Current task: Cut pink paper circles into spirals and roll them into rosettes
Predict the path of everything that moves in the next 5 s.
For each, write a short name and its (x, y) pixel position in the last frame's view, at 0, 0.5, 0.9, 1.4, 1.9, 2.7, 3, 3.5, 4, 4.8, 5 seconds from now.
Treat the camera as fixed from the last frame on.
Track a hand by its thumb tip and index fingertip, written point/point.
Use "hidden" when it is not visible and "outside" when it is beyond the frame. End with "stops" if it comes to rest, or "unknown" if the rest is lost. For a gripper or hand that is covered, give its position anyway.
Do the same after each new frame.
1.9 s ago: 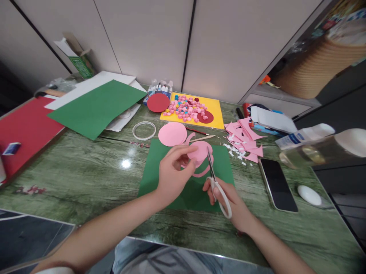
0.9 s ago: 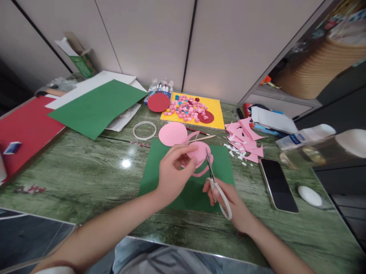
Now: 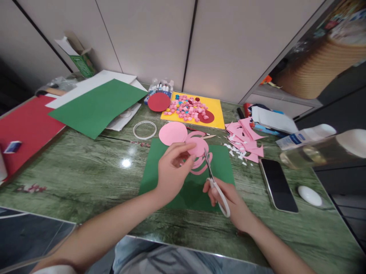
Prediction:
left hand: (194, 156)/(197, 146) (197, 161)/(201, 152) (196, 160)/(200, 153) (195, 157)/(199, 150) (198, 162)/(202, 155) (196, 158)/(199, 152) (196, 158)/(198, 150) (196, 159)/(201, 155) (193, 156)/(198, 150) (196, 159)/(199, 151) (195, 158)/(198, 154)

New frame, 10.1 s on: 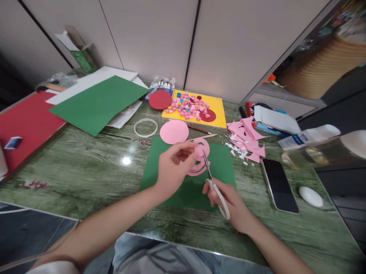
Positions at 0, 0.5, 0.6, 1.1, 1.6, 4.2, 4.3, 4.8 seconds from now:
pink paper spiral: (198, 155) (201, 156) (201, 156) (200, 156) (199, 155) (196, 159) (198, 161) (198, 165)
white-handled scissors: (213, 185) (214, 185) (214, 185) (214, 185) (218, 183) (236, 177) stops
right hand: (209, 189)/(205, 197) (211, 190)/(205, 196) (211, 190)/(205, 196) (212, 189)/(206, 196) (213, 188)/(209, 194) (272, 180)/(273, 174) (228, 172)/(233, 159) (206, 165)/(198, 160)

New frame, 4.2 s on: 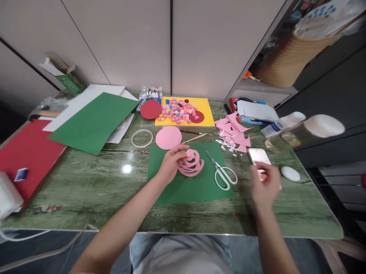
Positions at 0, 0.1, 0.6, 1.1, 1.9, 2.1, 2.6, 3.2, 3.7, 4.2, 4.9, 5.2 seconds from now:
pink paper spiral: (190, 161) (192, 163) (193, 166) (192, 165) (194, 168) (194, 170) (197, 165) (200, 164) (194, 168) (195, 166) (197, 162) (203, 155)
left hand: (188, 154)/(189, 148) (189, 155)/(190, 150) (192, 158)/(193, 153) (190, 157)/(190, 152) (194, 159)/(194, 156) (192, 155)/(195, 153) (194, 158)/(197, 152) (200, 167)/(201, 166) (197, 161)/(193, 166) (195, 158)/(192, 150) (187, 148)/(190, 149) (178, 149)/(179, 143)
right hand: (254, 168)/(255, 162) (219, 168)/(221, 156) (200, 165)/(192, 162) (200, 164)/(195, 154) (197, 166)/(192, 164) (200, 161)/(197, 161) (206, 154)/(204, 155) (209, 153)/(207, 154) (204, 157)/(196, 162) (202, 158)/(200, 154) (203, 158)/(200, 158) (211, 151)/(208, 151)

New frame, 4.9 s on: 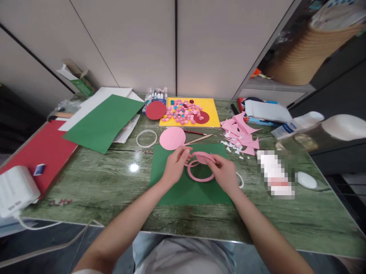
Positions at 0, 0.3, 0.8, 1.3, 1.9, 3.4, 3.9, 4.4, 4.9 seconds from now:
pink paper spiral: (200, 164) (206, 157) (209, 157) (203, 161) (208, 155) (196, 166) stops
left hand: (189, 149)/(193, 150) (181, 149)/(182, 144) (199, 164)/(198, 153) (191, 153)/(192, 150) (208, 178)/(207, 177) (196, 166)/(199, 154) stops
right hand: (206, 160)/(203, 159) (215, 153)/(212, 153) (212, 154)/(210, 153) (206, 161)/(204, 157) (213, 153)/(212, 150) (210, 160)/(206, 150) (269, 161)/(267, 154) (297, 188)/(292, 181) (251, 201)/(244, 193)

